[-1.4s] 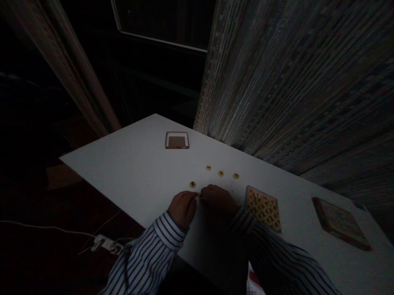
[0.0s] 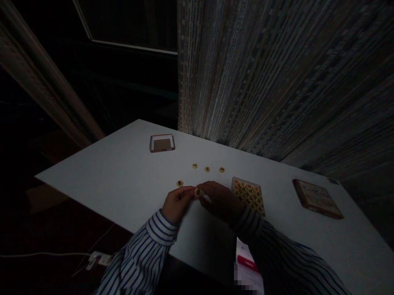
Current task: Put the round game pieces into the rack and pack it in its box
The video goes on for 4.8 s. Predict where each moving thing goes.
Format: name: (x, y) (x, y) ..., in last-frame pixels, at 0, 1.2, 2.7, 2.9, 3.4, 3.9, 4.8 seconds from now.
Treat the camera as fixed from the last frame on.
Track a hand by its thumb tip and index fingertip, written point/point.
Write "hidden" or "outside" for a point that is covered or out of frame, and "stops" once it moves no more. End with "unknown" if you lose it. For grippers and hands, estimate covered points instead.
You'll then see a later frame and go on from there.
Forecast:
round wooden Chinese chess piece: (198, 193) (227, 185) (245, 175) (243, 177) hidden hidden hidden
left hand: (197, 192)/(197, 190) (226, 185)/(224, 183) (230, 181)/(232, 181) (230, 183)/(232, 182) stops
right hand: (199, 195)/(196, 193) (228, 190)/(224, 182) (248, 181)/(243, 173) (247, 183)/(241, 178) (242, 185)/(240, 184) stops

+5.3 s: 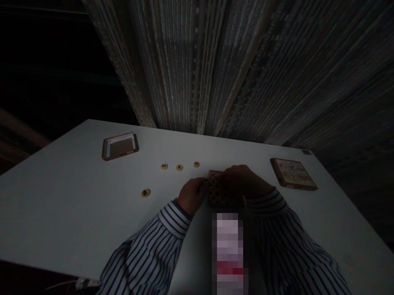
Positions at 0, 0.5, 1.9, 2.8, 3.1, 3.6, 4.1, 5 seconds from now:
left hand: (206, 185)/(209, 181) (208, 186)/(212, 181) (211, 203)/(214, 184) stops
right hand: (225, 181)/(223, 181) (225, 181)/(224, 182) (242, 206)/(238, 187) (242, 206)/(237, 189) (250, 190)/(241, 182) (241, 186)/(233, 182) (241, 186)/(234, 184) (242, 195)/(236, 191)

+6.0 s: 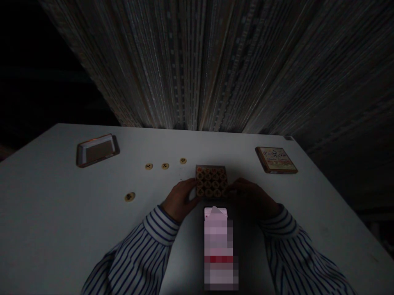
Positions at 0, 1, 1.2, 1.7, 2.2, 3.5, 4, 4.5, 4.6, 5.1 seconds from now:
right hand: (229, 195)/(225, 192) (219, 196)/(220, 194) (218, 197)/(219, 194) (211, 197)/(214, 195) (211, 197)/(213, 196) (223, 200)/(219, 179) (225, 196)/(220, 178) (224, 197)/(219, 178) (224, 198)/(220, 179) (228, 186)/(225, 183)

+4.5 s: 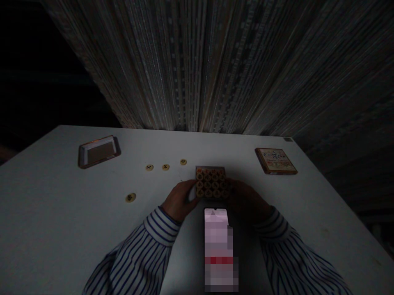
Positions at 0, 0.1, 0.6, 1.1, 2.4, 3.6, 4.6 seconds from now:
left hand: (197, 198)/(199, 181) (197, 198)/(199, 181) (196, 198)/(199, 181) (197, 198)/(199, 182) (169, 198)/(171, 197) (112, 207)/(114, 198) (119, 207)/(123, 201)
right hand: (224, 198)/(219, 179) (224, 198)/(220, 180) (228, 187)/(224, 184) (229, 187)/(223, 184) (236, 174)/(231, 171) (144, 197)/(142, 194) (122, 205)/(126, 200)

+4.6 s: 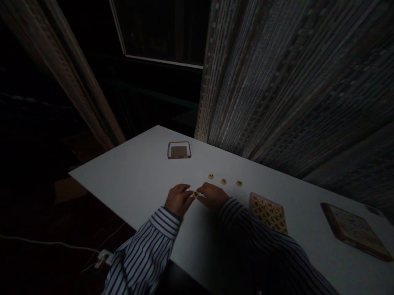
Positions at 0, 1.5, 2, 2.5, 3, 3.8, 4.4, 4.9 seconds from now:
round wooden Chinese chess piece: (196, 194) (203, 197) (213, 200) (225, 200) (235, 199) (253, 198) (263, 198) (269, 200)
left hand: (193, 197)/(195, 194) (208, 199)/(203, 197) (217, 200)/(213, 198) (230, 199)/(229, 199) (244, 201)/(240, 196) (263, 198)/(258, 195) (260, 226)/(253, 198) (260, 252)/(261, 209)
right hand: (197, 197)/(197, 194) (207, 202)/(206, 198) (217, 205)/(216, 200) (231, 206)/(229, 201) (243, 206)/(239, 198) (260, 202)/(255, 195) (272, 205)/(267, 197) (275, 206)/(271, 198)

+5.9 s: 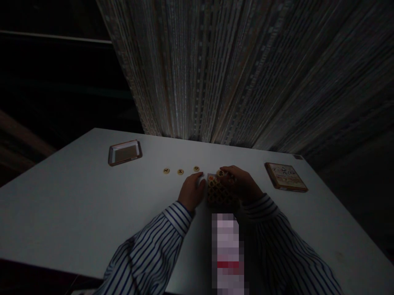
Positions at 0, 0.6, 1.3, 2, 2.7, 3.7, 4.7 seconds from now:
left hand: (203, 180)/(203, 174) (200, 184)/(202, 179) (202, 184)/(205, 181) stops
right hand: (220, 177)/(219, 171) (218, 176)/(215, 171) (213, 176)/(213, 175) (213, 177)/(212, 178) (214, 177)/(213, 179) (213, 177)/(211, 179) (219, 173)/(216, 175)

